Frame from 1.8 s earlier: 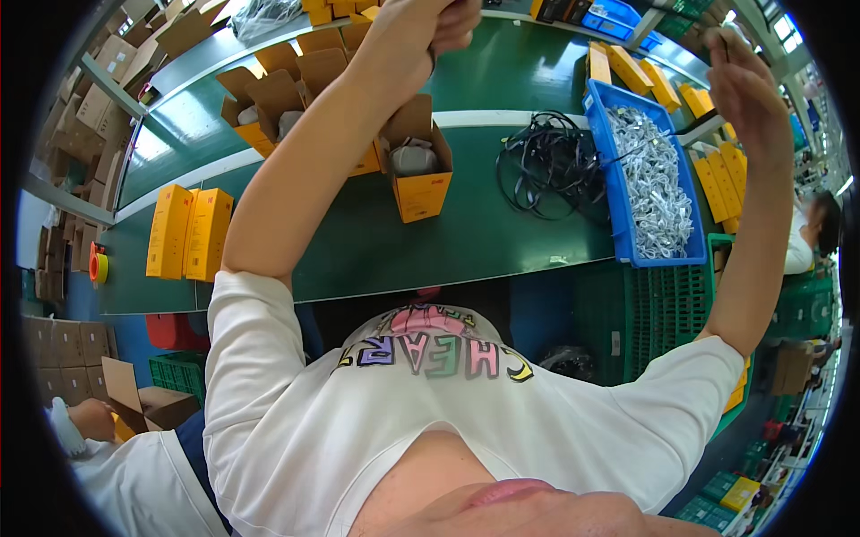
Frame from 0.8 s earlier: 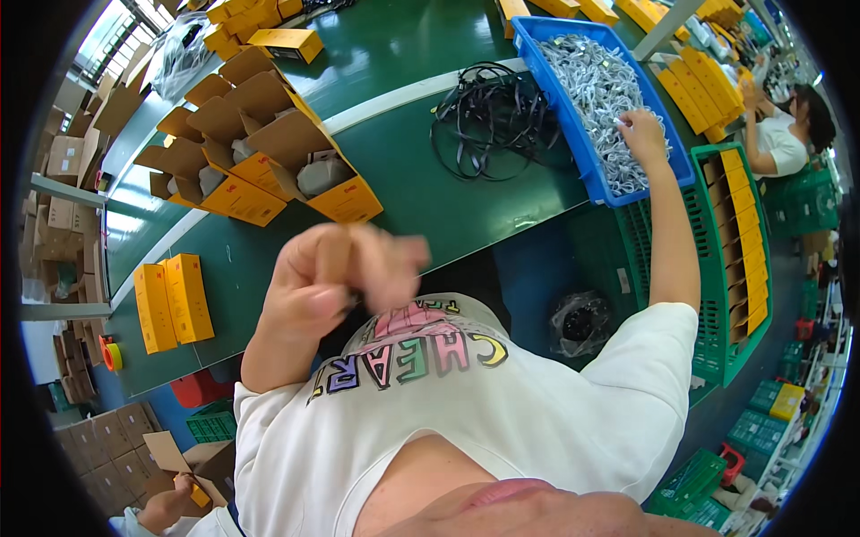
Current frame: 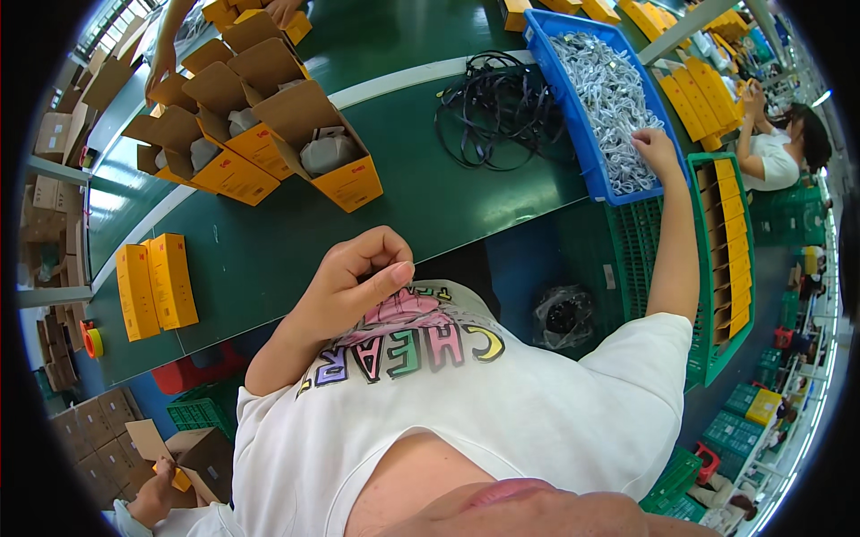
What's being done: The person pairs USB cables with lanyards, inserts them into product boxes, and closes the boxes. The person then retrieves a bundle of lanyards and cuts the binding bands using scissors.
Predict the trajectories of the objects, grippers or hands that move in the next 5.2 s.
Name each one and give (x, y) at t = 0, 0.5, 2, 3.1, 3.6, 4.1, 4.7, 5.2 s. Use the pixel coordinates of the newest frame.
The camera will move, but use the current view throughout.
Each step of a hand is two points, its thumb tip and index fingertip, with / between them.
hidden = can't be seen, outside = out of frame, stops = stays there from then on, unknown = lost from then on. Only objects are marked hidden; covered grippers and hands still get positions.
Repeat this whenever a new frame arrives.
yellow product box: (341, 169) (341, 169) (319, 186) (312, 177) (303, 178) (307, 176) (220, 237) (146, 283)
black lanyard: (380, 223) (384, 198) (345, 144) hidden hidden hidden hidden hidden
coiled white USB cable: (634, 138) (463, 188) (325, 159) hidden hidden hidden hidden hidden
left hand: (409, 265)/(404, 270) (367, 203)/(369, 156) (299, 115)/(271, 91) (293, 127)/(298, 104) (315, 182)/(319, 152) (349, 187)/(334, 138) (290, 238)/(228, 218) (164, 252)/(138, 233)
right hand: (632, 140)/(635, 136) (483, 185)/(462, 163) (357, 137)/(344, 109) (366, 151)/(355, 121) (381, 177)/(361, 140) (376, 177)/(359, 127) (383, 189)/(372, 173) (482, 164)/(487, 159)

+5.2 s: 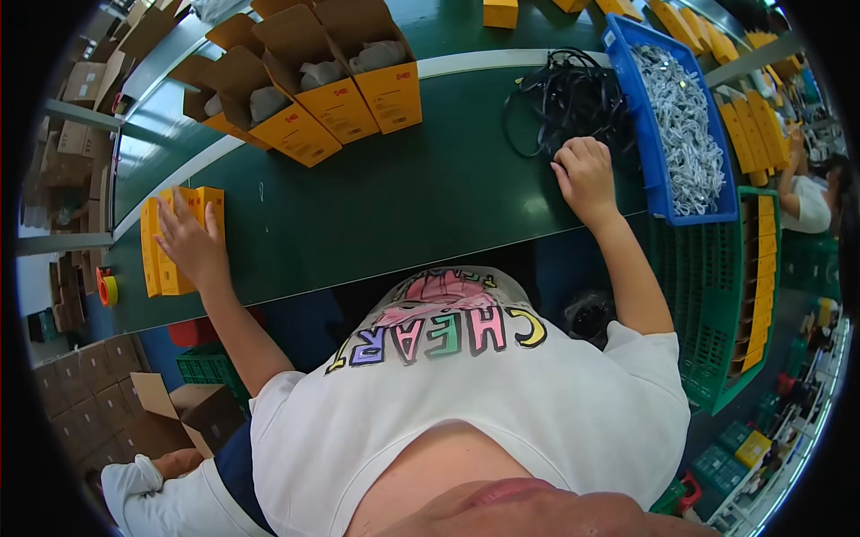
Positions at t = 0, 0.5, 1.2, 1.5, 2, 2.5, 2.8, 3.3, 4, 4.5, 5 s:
black lanyard: hidden outside (659, 141) (449, 229) (496, 277) (525, 225) (503, 181) (470, 180) (431, 202) (377, 234) (254, 116)
coiled white USB cable: hidden hidden hidden hidden (655, 143) (683, 130) (608, 120) (453, 199) (413, 195) (361, 254) (244, 133)
left hand: (201, 205)/(175, 183) (351, 203)/(342, 166) (564, 145)/(563, 163) (472, 226)/(454, 226) (506, 257)/(477, 263) (519, 219)/(519, 225) (492, 184)/(504, 178) (452, 182)/(445, 136) (439, 236)/(424, 239) (366, 233)/(377, 231) (249, 76)/(223, 67)

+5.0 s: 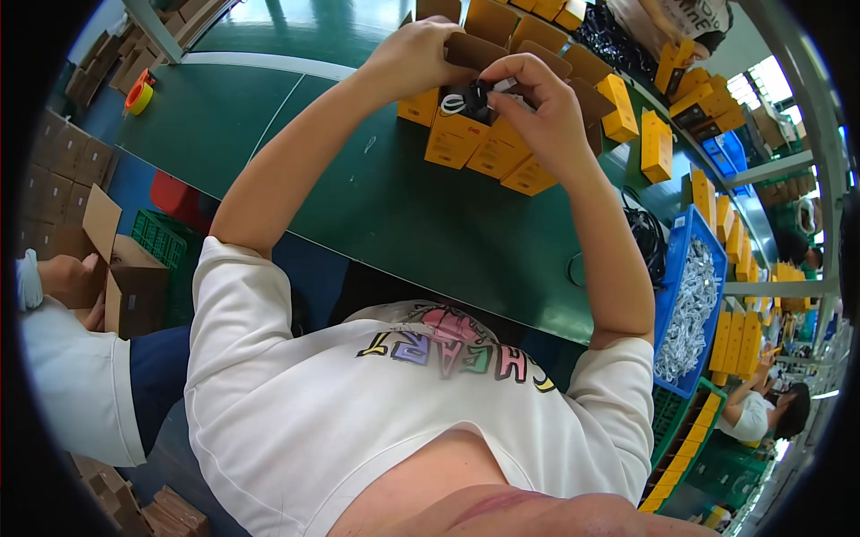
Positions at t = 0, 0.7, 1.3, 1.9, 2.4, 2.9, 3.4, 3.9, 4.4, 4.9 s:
yellow product box: (456, 132) (453, 138) (440, 168) (446, 167) (458, 169) (303, 120) (186, 109) stops
black lanyard: hidden hidden hidden hidden hidden hidden (737, 259) (726, 263) (526, 270) (548, 306)
left hand: (474, 60)/(457, 30) (466, 95)/(446, 96) (448, 125)/(439, 97) (454, 166)/(462, 124) (447, 193)/(470, 143) (333, 115)/(300, 69) (495, 138)/(506, 82) (717, 271)/(729, 236) (568, 239)/(551, 237) (568, 283)/(547, 282)
right hand: (493, 96)/(492, 76) (476, 118)/(482, 107) (469, 189)/(473, 156) (473, 183)/(489, 142) (481, 187)/(490, 159) (577, 265)/(585, 267) (812, 245)/(807, 233) (788, 202)/(770, 189) (682, 317)/(687, 313) (693, 314)/(691, 307)

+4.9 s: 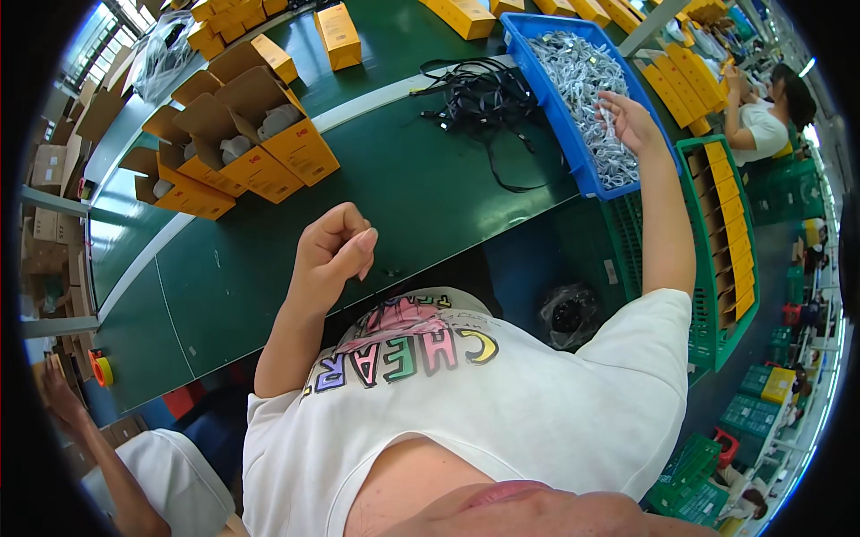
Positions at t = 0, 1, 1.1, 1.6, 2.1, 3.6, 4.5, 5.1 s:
black lanyard: (374, 266) (336, 226) (348, 230) (328, 171) (338, 420) (645, 287) (252, 181) hidden
coiled white USB cable: (607, 115) (358, 237) (349, 242) (300, 162) (356, 398) (629, 299) (239, 192) hidden
left hand: (370, 230)/(354, 248) (325, 239)/(321, 205) (333, 235)/(327, 201) (343, 238)/(333, 238) (326, 402)/(312, 395) (434, 356)/(447, 360) (263, 169)/(258, 146) (254, 166)/(267, 133)
right hand: (605, 100)/(599, 95) (367, 236)/(345, 217) (361, 238)/(339, 216) (354, 183)/(340, 174) (366, 414)/(347, 400) (654, 284)/(643, 257) (272, 178)/(257, 159) (275, 161)/(258, 156)

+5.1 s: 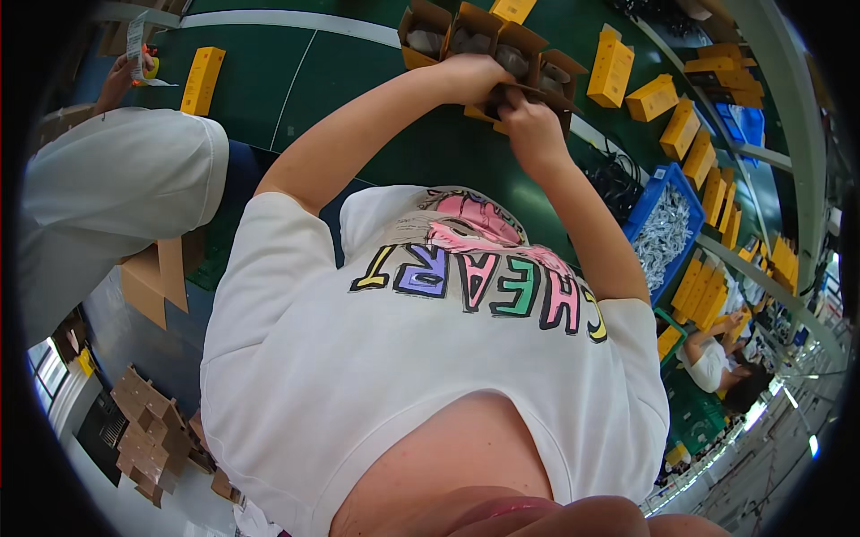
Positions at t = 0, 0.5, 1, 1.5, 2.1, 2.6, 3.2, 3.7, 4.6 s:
yellow product box: (492, 107) (499, 110) (472, 130) (469, 129) (464, 127) (377, 100) (218, 81) stops
yellow product box: hidden hidden hidden hidden hidden hidden (685, 76) (673, 150) hidden
left hand: (487, 95)/(514, 86) (489, 97)/(508, 92) (457, 117)/(465, 97) (467, 150)/(475, 113) (459, 156)/(474, 114) (368, 129)/(336, 91) outside outside (464, 1)/outside
right hand: (509, 123)/(504, 108) (491, 140)/(490, 133) (477, 153)/(486, 140) (487, 149)/(495, 127) (485, 155)/(490, 135) (402, 123)/(424, 93) (508, 129)/(501, 118) (673, 151)/(680, 152) outside

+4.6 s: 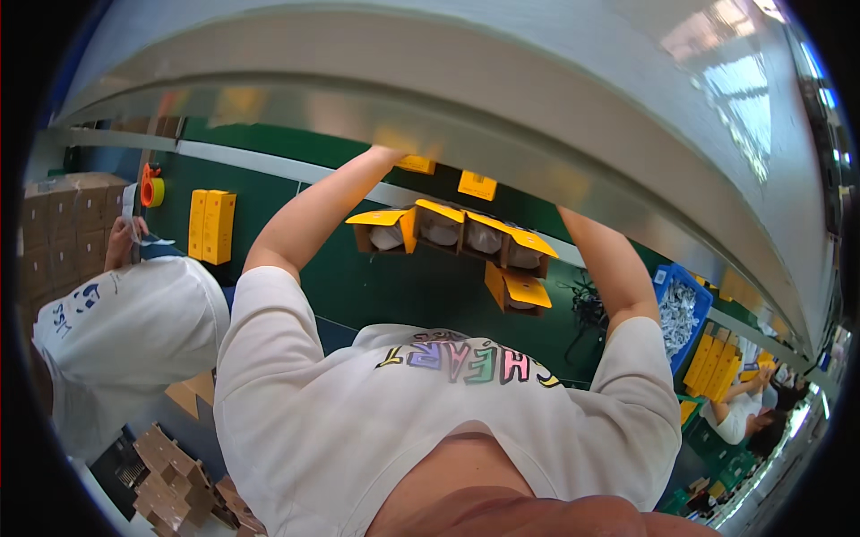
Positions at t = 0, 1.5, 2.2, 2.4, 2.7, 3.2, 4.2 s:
black lanyard: hidden hidden (610, 334) (678, 384) (689, 454) (675, 433) hidden
left hand: (439, 133)/(415, 111) (407, 273)/(355, 240) (393, 332)/(391, 306) (490, 366)/(509, 351) (676, 432)/(712, 416) (653, 415)/(646, 401) (598, 402)/(591, 401)
right hand: (510, 134)/(508, 119) (483, 312)/(499, 296) (622, 338)/(616, 335) (711, 385)/(706, 377) (718, 452)/(712, 440) (718, 441)/(722, 431) (657, 373)/(659, 366)

